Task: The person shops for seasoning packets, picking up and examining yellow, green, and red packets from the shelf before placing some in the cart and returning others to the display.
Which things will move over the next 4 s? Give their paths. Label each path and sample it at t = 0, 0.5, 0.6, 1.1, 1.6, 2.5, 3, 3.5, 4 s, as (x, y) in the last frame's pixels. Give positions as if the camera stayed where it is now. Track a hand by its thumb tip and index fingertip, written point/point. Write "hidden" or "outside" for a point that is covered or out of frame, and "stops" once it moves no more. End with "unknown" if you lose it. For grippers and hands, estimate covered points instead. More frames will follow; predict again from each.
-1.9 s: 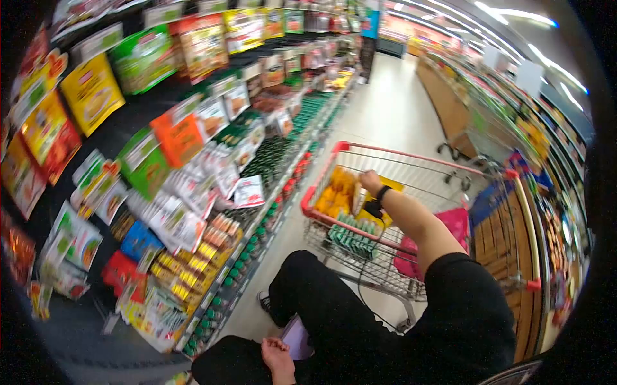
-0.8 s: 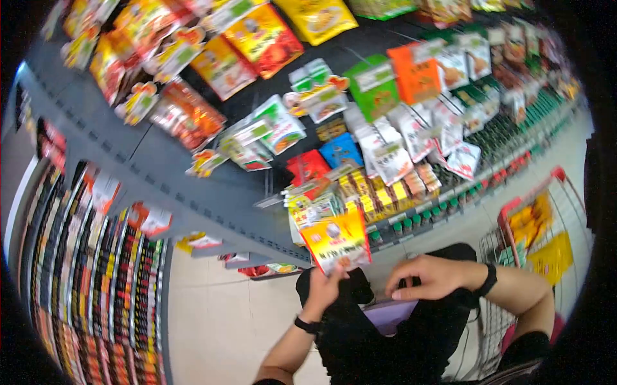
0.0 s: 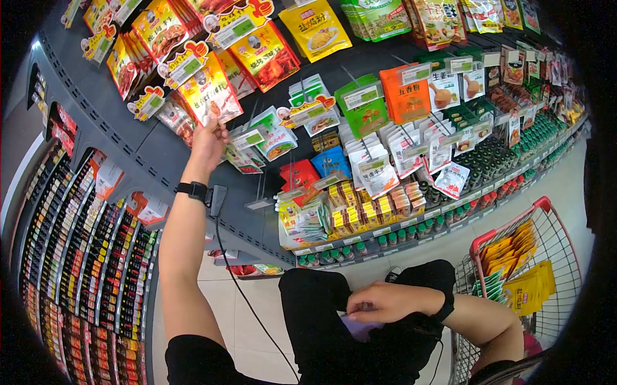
yellow and red seasoning packet: (209, 93) (211, 89) (216, 90) (204, 92) (209, 89) (205, 86) (212, 88) (202, 84) (202, 81)
left hand: (214, 115)/(219, 120) (214, 109)/(217, 109) (214, 111)/(215, 109) (204, 111)/(206, 108) (208, 109)/(210, 108) (205, 105)/(210, 105) (213, 110)/(214, 110) (204, 104)/(205, 104) (206, 103)/(207, 103)
right hand: (353, 319)/(355, 315) (362, 312)/(364, 307) (363, 309)/(365, 304) (365, 309)/(368, 304) stops

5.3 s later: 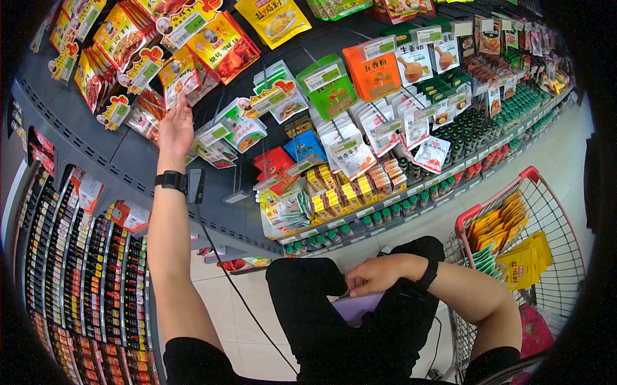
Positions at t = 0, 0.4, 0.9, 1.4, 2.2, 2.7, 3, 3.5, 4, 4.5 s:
left hand: (173, 104)/(178, 97) (201, 115)/(211, 110) (291, 287)/(294, 291) (296, 298)/(306, 310) (202, 291)/(197, 279) (224, 268)/(217, 260) (219, 260)/(212, 255) (208, 266)/(202, 261) unknown

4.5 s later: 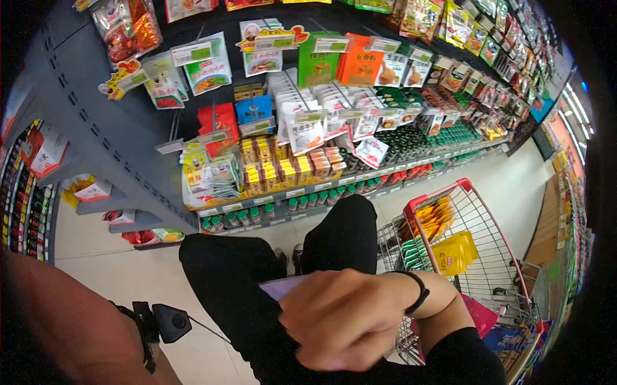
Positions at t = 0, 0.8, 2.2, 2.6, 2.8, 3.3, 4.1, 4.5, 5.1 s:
green and white seasoning packet: hidden hidden (467, 201) (320, 268) (313, 245) (317, 208) (321, 202) (276, 135) (267, 72)
left hand: (134, 264)/(123, 241) (246, 218)/(246, 227) (293, 271)/(291, 283) (284, 256)/(335, 263) (295, 258)/(296, 244) (315, 224)/(313, 223) (317, 222)/(320, 215) (280, 147)/(279, 146) (267, 72)/(266, 69)
right hand: (354, 368)/(333, 358) (472, 224)/(471, 233) (474, 206)/(463, 199) (351, 253)/(345, 237) (348, 224)/(342, 211) (337, 220)/(324, 217) (333, 203)/(325, 201) (334, 202)/(334, 195) (329, 222)/(331, 218)

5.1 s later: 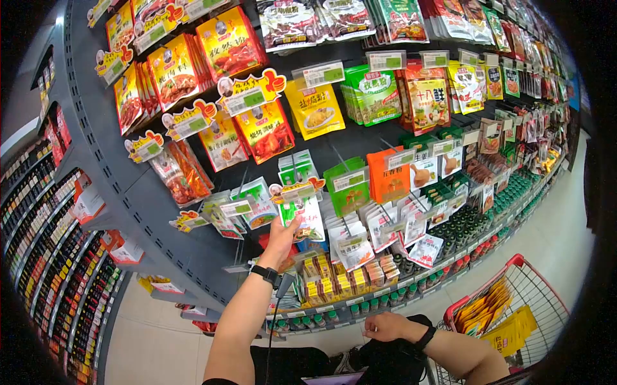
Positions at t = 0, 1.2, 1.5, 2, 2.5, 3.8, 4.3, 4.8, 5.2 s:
green and white seasoning packet: (300, 216) (299, 214) (295, 216) (297, 213) (301, 214) (299, 209) (301, 199) (299, 207) (300, 207)
left hand: (299, 216)/(299, 212) (299, 212)/(298, 209) (296, 213)/(294, 209) (295, 220)/(293, 210) (295, 207)/(295, 205) (295, 196)/(290, 195) (294, 194)/(273, 198) (295, 195)/(293, 194) (293, 198)/(289, 198)
right hand: (363, 334)/(369, 329) (358, 331)/(368, 326) (358, 332)/(369, 330) (360, 337)/(367, 331) (361, 337)/(368, 332) (361, 342)/(366, 336) stops

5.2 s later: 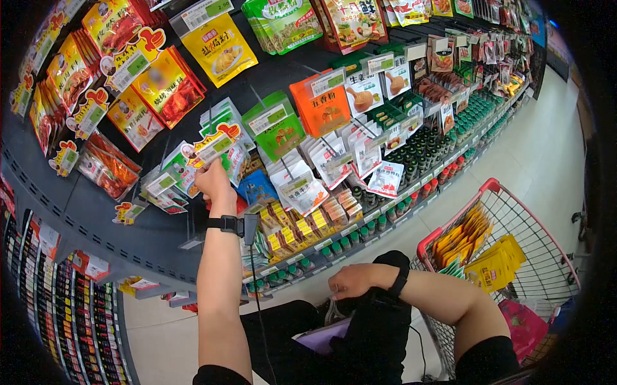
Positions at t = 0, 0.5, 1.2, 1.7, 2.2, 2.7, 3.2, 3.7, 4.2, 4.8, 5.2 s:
green and white seasoning packet: (231, 162) (233, 161) (231, 143) stops
green and white seasoning packet: hidden hidden hidden hidden hidden hidden hidden hidden (450, 267) (294, 309) (333, 297)
left hand: (216, 154)/(214, 155) (216, 151)/(211, 150) (211, 143)/(216, 131) (212, 162)/(221, 147) (276, 298)/(286, 297) (301, 335)/(307, 338) (280, 330)/(283, 333) (280, 331)/(283, 335) (308, 327)/(313, 330) (315, 337)/(326, 318) (326, 321)/(332, 299)
right hand: (335, 301)/(336, 289) (335, 302)/(337, 290) (337, 304)/(338, 292) (336, 300)/(341, 291) (328, 286)/(335, 280) (418, 200)/(421, 216) (474, 295)/(479, 307) (470, 310)/(474, 312) (448, 303)/(448, 297) (328, 304)/(311, 300) (333, 282)/(321, 278)

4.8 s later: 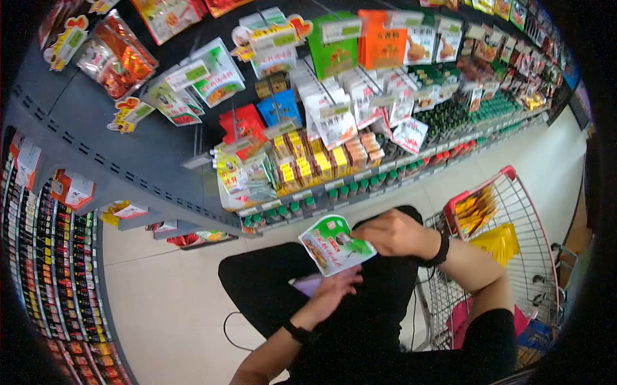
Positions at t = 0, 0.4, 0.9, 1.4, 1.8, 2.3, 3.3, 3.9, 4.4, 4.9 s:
green and white seasoning packet: (335, 244) (374, 236) (333, 225) (338, 217) (342, 204) (339, 178) (286, 93) stops
left hand: (344, 282)/(349, 261) (360, 264)/(363, 240) (341, 252)/(345, 245) (337, 212)/(311, 191) (339, 194)/(327, 189) (317, 155)/(315, 155) (262, 70)/(264, 69) (273, 73)/(273, 65) (266, 67)/(264, 66) (269, 72)/(267, 70)
right hand: (373, 242)/(358, 235) (383, 217)/(372, 210) (369, 209)/(356, 217) (361, 231)/(356, 224) (364, 217)/(361, 213) (369, 206)/(369, 202) (366, 222)/(369, 217) (366, 226)/(368, 219) stops

